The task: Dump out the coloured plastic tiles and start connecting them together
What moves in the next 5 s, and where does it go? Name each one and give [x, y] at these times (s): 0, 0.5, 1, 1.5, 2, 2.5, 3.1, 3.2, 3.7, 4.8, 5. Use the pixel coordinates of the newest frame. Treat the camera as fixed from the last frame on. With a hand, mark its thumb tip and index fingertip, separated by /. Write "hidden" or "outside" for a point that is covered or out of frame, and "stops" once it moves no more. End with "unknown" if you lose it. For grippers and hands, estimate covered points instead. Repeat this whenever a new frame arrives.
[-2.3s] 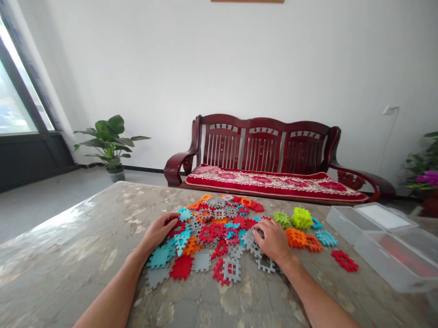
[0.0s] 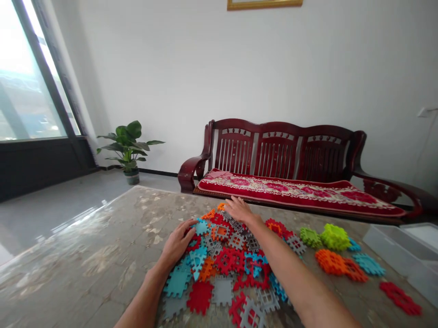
small solid blue tile: hidden hidden hidden hidden [285, 242] [285, 242] [284, 240] [281, 248] [287, 258] [295, 247] [354, 221]
right hand: [225, 206]/[226, 201] [238, 211]/[236, 210] [270, 247]/[261, 238] [266, 265]/[263, 261] [295, 249]/[284, 241] [291, 249]/[286, 249] [290, 239]/[287, 244] [292, 238]/[288, 243] [285, 265]/[279, 252] [294, 251]/[288, 234] [340, 228]/[342, 214]

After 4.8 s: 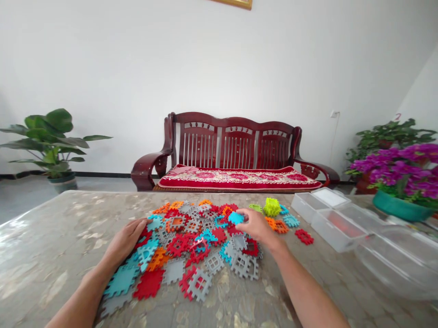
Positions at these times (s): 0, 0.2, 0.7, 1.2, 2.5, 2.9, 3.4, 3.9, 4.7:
small solid blue tile: [236, 219] [276, 191] [287, 205] [283, 210] stops
blue open-frame tile: [220, 221] [220, 221] [220, 221] [220, 221] [217, 221] [231, 214] [229, 219] [262, 198] [285, 209]
right hand: [240, 224]/[237, 212] [273, 200]/[276, 189] [285, 210]/[287, 202] [286, 206]/[287, 200] [222, 226]/[220, 226] [240, 217]/[235, 216] [229, 225]/[232, 217] [261, 206]/[264, 193] [285, 213]/[286, 203]

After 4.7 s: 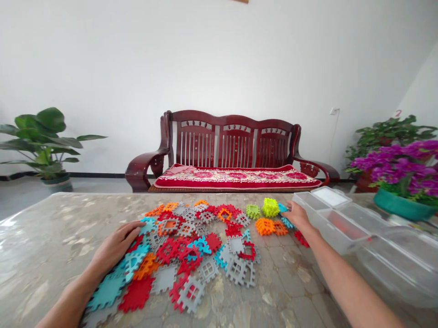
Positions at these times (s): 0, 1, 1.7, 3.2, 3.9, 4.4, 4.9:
blue square window tile: [221, 258] hidden [224, 256] [236, 238] [238, 254] [270, 203] [283, 205]
left hand: [141, 229]/[144, 226] [143, 229]/[149, 222] [156, 218]/[157, 214] [159, 224]/[165, 219] [159, 224]/[164, 222] stops
right hand: [283, 213]/[285, 202] [209, 247]/[201, 243] [232, 270]/[226, 242] [240, 227]/[235, 221] [239, 264]/[232, 244] [271, 210]/[271, 200] [282, 204]/[285, 200]

